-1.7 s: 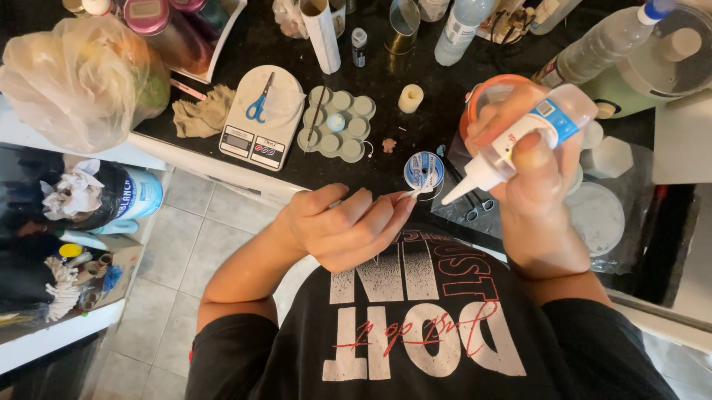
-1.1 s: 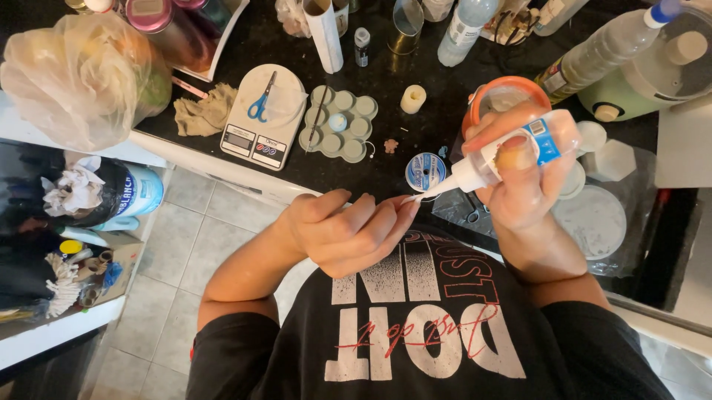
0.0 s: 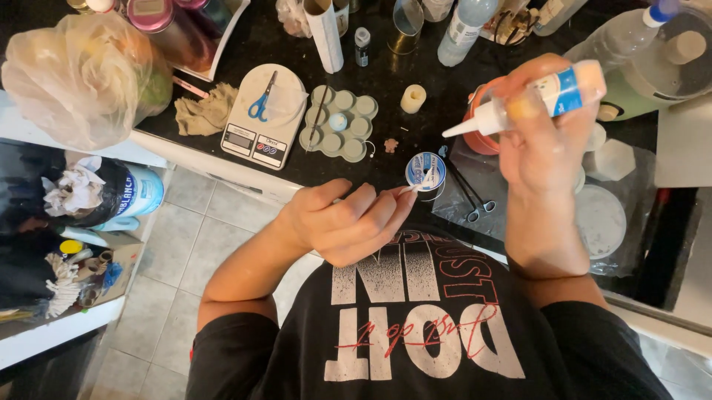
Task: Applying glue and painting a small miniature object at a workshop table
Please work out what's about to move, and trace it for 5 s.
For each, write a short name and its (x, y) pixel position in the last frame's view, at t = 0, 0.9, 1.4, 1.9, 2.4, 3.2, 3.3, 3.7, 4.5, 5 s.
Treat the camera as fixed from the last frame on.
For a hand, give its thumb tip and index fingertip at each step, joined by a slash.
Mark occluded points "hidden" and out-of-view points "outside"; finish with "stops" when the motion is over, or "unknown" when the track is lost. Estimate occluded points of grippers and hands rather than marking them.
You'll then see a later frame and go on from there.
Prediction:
glue bottle with white nozzle and blue label: (532, 101) (503, 149) (503, 150) (510, 148) (486, 97) (548, 112) (520, 127) (498, 143) (498, 151) (498, 156)
left hand: (406, 186)/(411, 194) (406, 191)/(410, 199) (406, 192)/(412, 198) (400, 190)/(406, 198) (393, 189)/(401, 199) (400, 183)/(402, 204) stops
right hand: (515, 99)/(507, 93) (505, 133)/(485, 137) (504, 135)/(485, 143) (502, 163)/(480, 133) (456, 98)/(486, 60) (575, 84)/(524, 108) (547, 100)/(498, 117) (511, 114)/(478, 132) (503, 120)/(484, 135) (501, 134)/(488, 142)

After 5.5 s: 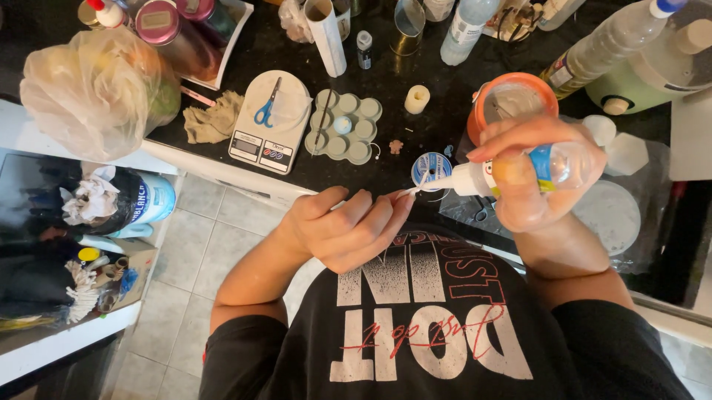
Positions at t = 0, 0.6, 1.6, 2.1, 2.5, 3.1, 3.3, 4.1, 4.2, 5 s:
glue bottle with white nozzle and blue label: (514, 172) (510, 173) (509, 180) (507, 159) (480, 63) (385, 82) stops
small white ribbon piece: (416, 188) (415, 190) (412, 186) (412, 185) (403, 178) (360, 142) (362, 142) (394, 143) (398, 141) (453, 153)
left hand: (403, 191)/(408, 199) (403, 191)/(407, 199) (401, 184)/(405, 195) (405, 182)/(409, 192) (390, 185)/(384, 183) (349, 154)/(345, 152) (352, 150)/(347, 150) (390, 156)/(380, 141) (394, 156)/(380, 130) (399, 158)/(403, 133)
right hand: (504, 151)/(480, 157) (500, 152)/(468, 159) (475, 166)/(463, 162) (501, 160)/(470, 144) (475, 91)/(482, 32) (381, 92)/(381, 62) (383, 101)/(390, 49) (400, 142)/(406, 139) (409, 140)/(416, 138) (461, 154)/(471, 152)

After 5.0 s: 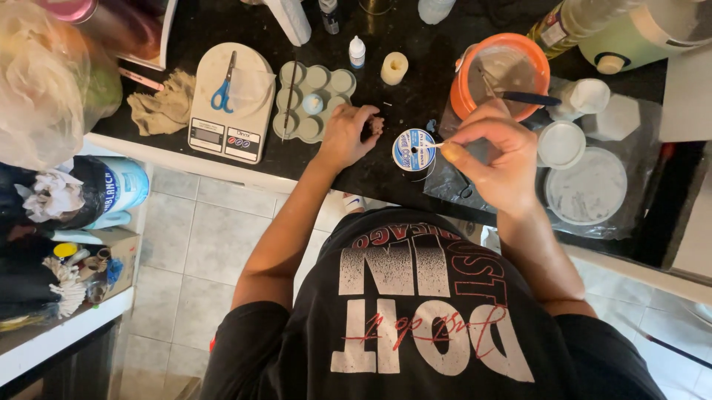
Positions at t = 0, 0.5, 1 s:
small white ribbon piece: (432, 146) (410, 165) (391, 179)
small brown miniature figure: (376, 126) (394, 154) (391, 169)
left hand: (377, 138)/(378, 111) (398, 181)/(396, 135) (393, 201)/(393, 156)
right hand: (441, 147)/(452, 144) (420, 170)/(423, 164) (402, 184)/(408, 174)

